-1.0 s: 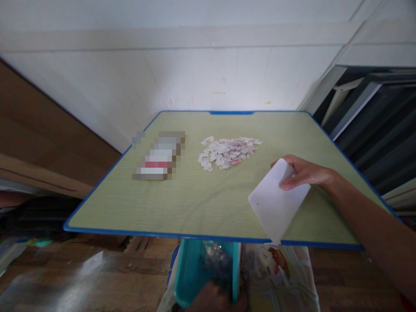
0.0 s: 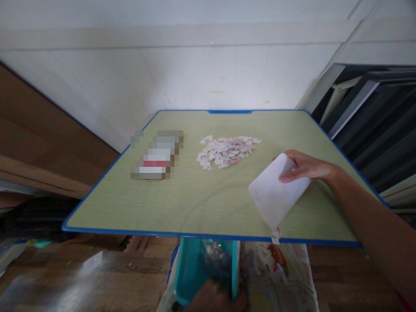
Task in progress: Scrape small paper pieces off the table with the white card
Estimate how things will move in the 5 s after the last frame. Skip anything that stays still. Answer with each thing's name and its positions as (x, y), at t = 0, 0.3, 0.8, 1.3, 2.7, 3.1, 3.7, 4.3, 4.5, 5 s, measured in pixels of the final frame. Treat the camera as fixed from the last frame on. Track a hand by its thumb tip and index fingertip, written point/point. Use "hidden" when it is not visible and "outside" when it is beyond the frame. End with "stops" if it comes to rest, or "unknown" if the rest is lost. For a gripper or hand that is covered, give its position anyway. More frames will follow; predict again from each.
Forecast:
white card: (279, 191) (278, 195) (279, 199) (280, 141) (281, 145) (282, 147) (278, 150) (279, 175) (279, 188) (279, 196)
pink-marked paper scrap: (276, 232) (279, 238) (281, 246) hidden hidden hidden hidden hidden hidden hidden
small white paper scrap: hidden hidden hidden hidden (253, 171) (253, 171) (253, 171) (271, 217) (281, 229) (285, 238)
small white paper scrap: hidden hidden hidden hidden (246, 164) (246, 164) (246, 164) (263, 208) (274, 229) (277, 237)
right hand: (285, 182)/(277, 176) (285, 186)/(276, 179) (286, 190)/(276, 184) (287, 142)/(285, 134) (287, 143)/(286, 137) (287, 144)/(286, 138) (283, 149)/(280, 143) (284, 169)/(279, 164) (284, 178)/(278, 171) (285, 185)/(277, 178)

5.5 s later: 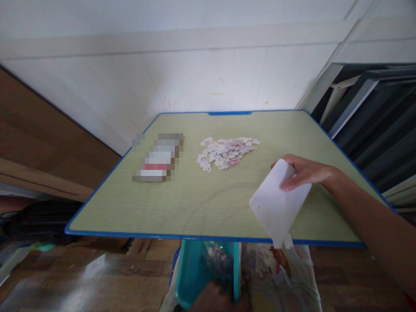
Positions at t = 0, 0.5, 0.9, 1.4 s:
white card: (280, 201) (285, 194) (282, 192) (279, 197)

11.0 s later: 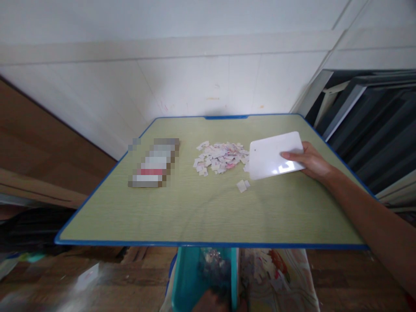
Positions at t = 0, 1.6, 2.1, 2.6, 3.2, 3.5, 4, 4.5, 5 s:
white card: (276, 155) (282, 162) (280, 158) (276, 167) (267, 165) (276, 161) (273, 159) (280, 168) (269, 158)
square cream paper scrap: (241, 186) (241, 186) (241, 186) (241, 186) (241, 189) (248, 198) (248, 198) (259, 208) (258, 209)
five-sided white paper scrap: (247, 184) (256, 187) (257, 187) (268, 211) stops
right hand: (283, 156)/(280, 152) (288, 161)/(284, 158) (287, 159)/(284, 156) (283, 166)/(278, 161) (277, 167)/(273, 163) (282, 162)/(278, 156) (282, 161)/(279, 157) (286, 165)/(280, 160) (277, 161)/(273, 155)

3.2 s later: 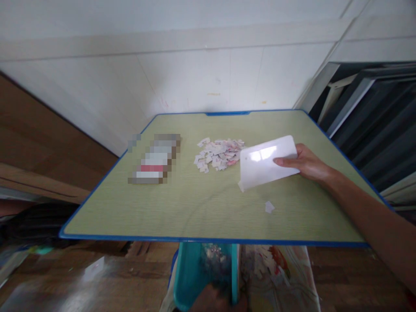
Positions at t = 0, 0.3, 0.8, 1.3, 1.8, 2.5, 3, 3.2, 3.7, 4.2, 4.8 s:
white card: (269, 162) (278, 158) (275, 155) (282, 164) (271, 154) (265, 165) (249, 182) (240, 197) (242, 195) (238, 195) (240, 199)
square cream paper scrap: (242, 185) (249, 194) (249, 194) (260, 205) (259, 206) (259, 206) (259, 206) (259, 206) hidden hidden hidden
right hand: (279, 164)/(275, 159) (284, 159)/(280, 152) (284, 158)/(281, 154) (288, 161)/(282, 156) (279, 157)/(275, 151) (273, 166)/(269, 162) (262, 186)/(253, 178) (257, 200)/(247, 193) (258, 197)/(247, 190) (254, 200)/(243, 194) (258, 199)/(247, 190)

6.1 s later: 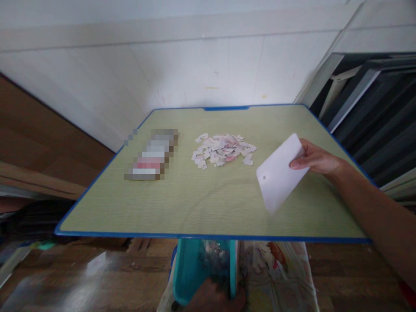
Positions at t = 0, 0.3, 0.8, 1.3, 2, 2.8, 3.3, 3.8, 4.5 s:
white card: (282, 172) (280, 167) (275, 194) (283, 134) (276, 150) (274, 159) (274, 170) (280, 198) (274, 147)
five-sided white paper scrap: (268, 207) (269, 207) (275, 244) hidden hidden hidden hidden hidden hidden
small white paper scrap: hidden hidden hidden hidden (249, 177) (247, 185) (258, 210) (279, 247) hidden
right hand: (290, 168)/(277, 162) (288, 163)/(280, 159) (289, 188)/(280, 185) (290, 137)/(287, 131) (283, 152)/(280, 148) (281, 158)/(277, 153) (283, 167)/(275, 162) (292, 187)/(281, 183) (281, 150)/(277, 148)

